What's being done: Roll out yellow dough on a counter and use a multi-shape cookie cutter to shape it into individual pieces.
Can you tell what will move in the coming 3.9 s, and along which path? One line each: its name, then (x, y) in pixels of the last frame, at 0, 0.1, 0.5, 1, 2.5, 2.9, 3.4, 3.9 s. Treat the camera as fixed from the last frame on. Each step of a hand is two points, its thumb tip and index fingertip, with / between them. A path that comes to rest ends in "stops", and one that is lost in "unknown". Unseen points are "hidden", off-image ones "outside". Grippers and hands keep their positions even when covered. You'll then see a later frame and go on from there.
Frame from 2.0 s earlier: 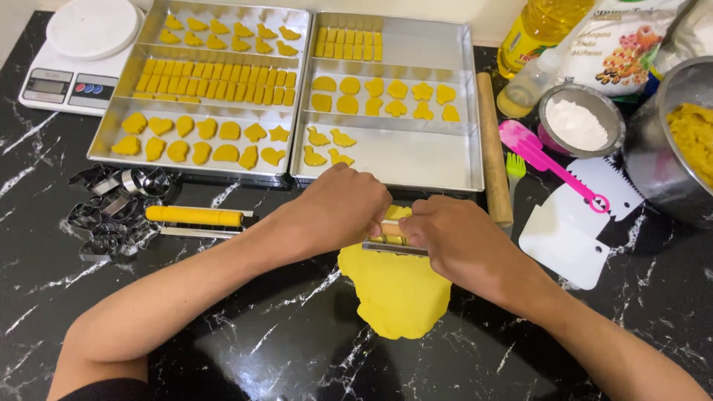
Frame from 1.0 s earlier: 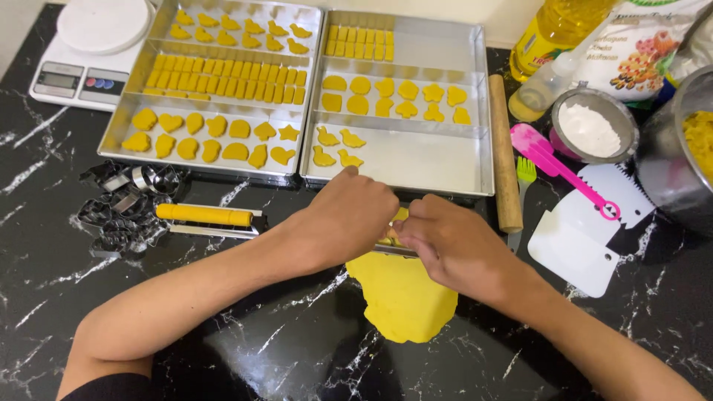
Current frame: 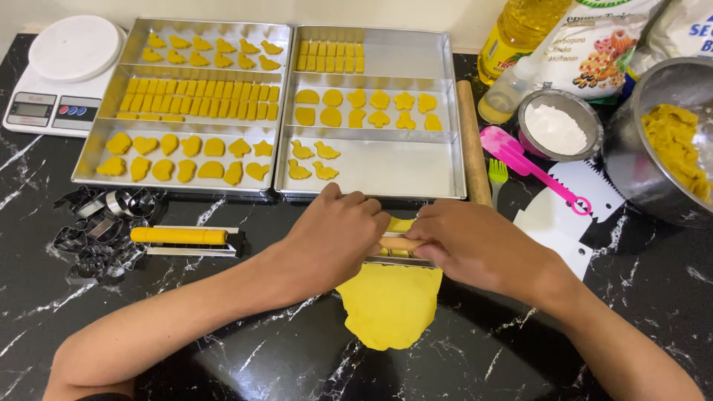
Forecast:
left hand: (369, 249)/(369, 232) (384, 250)/(380, 235) (377, 246)/(386, 239) (400, 247)/(393, 241) (360, 248)/(348, 238) stops
right hand: (421, 256)/(414, 242) (426, 255)/(419, 240) (429, 252)/(427, 246) (433, 254)/(427, 240) (412, 251)/(408, 244) (391, 251)/(383, 246) stops

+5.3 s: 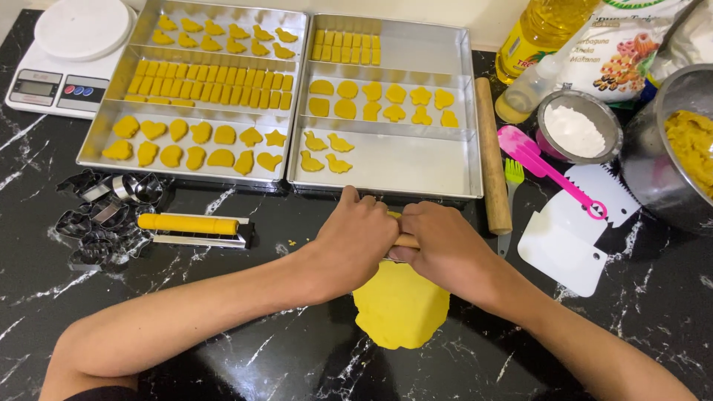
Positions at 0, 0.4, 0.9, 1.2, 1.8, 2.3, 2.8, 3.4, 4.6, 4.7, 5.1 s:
left hand: (365, 249)/(375, 239) (365, 244)/(374, 233) (374, 253)/(385, 239) (376, 253)/(388, 237) (381, 250)/(389, 239) (391, 253)/(391, 230) (371, 265)/(376, 220) (343, 278)/(355, 257) (344, 274)/(345, 250) (350, 261)/(351, 215) (362, 267)/(363, 233)
right hand: (391, 257)/(400, 241) (396, 257)/(407, 237) (410, 259)/(421, 240) (423, 264)/(426, 244) (432, 259)/(424, 235) (428, 265)/(419, 233) (420, 272)/(411, 249) (395, 300)/(379, 255) (423, 301)/(417, 263) (412, 293)/(406, 253) (391, 264)/(378, 238)

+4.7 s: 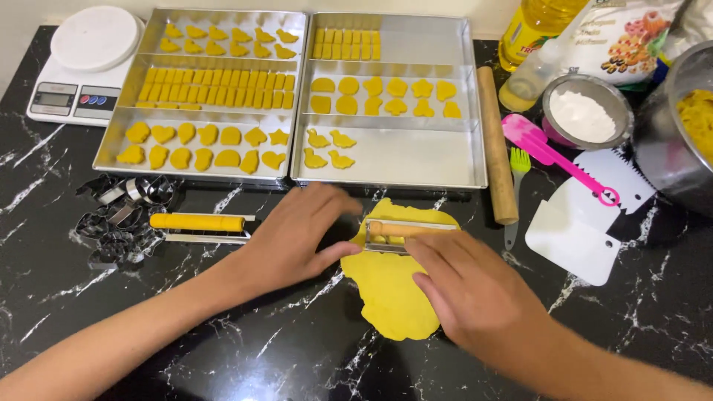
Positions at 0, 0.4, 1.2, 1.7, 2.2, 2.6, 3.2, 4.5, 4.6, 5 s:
left hand: (357, 254)/(356, 208) (370, 260)/(370, 227) (403, 258)/(411, 226) (396, 255)/(404, 217) (376, 240)/(374, 230) (374, 237)/(370, 228) (378, 240)/(365, 235) (377, 242)/(365, 236) (378, 242)/(366, 235) (373, 240)/(360, 234)
right hand: (419, 283)/(411, 243) (398, 257)/(384, 232) (449, 257)/(439, 228) (450, 255)/(440, 213) (438, 244)/(434, 235) (444, 244)/(442, 240) (440, 243)/(443, 239) (443, 242)/(438, 234) (442, 243)/(441, 236) (444, 237)/(443, 234)

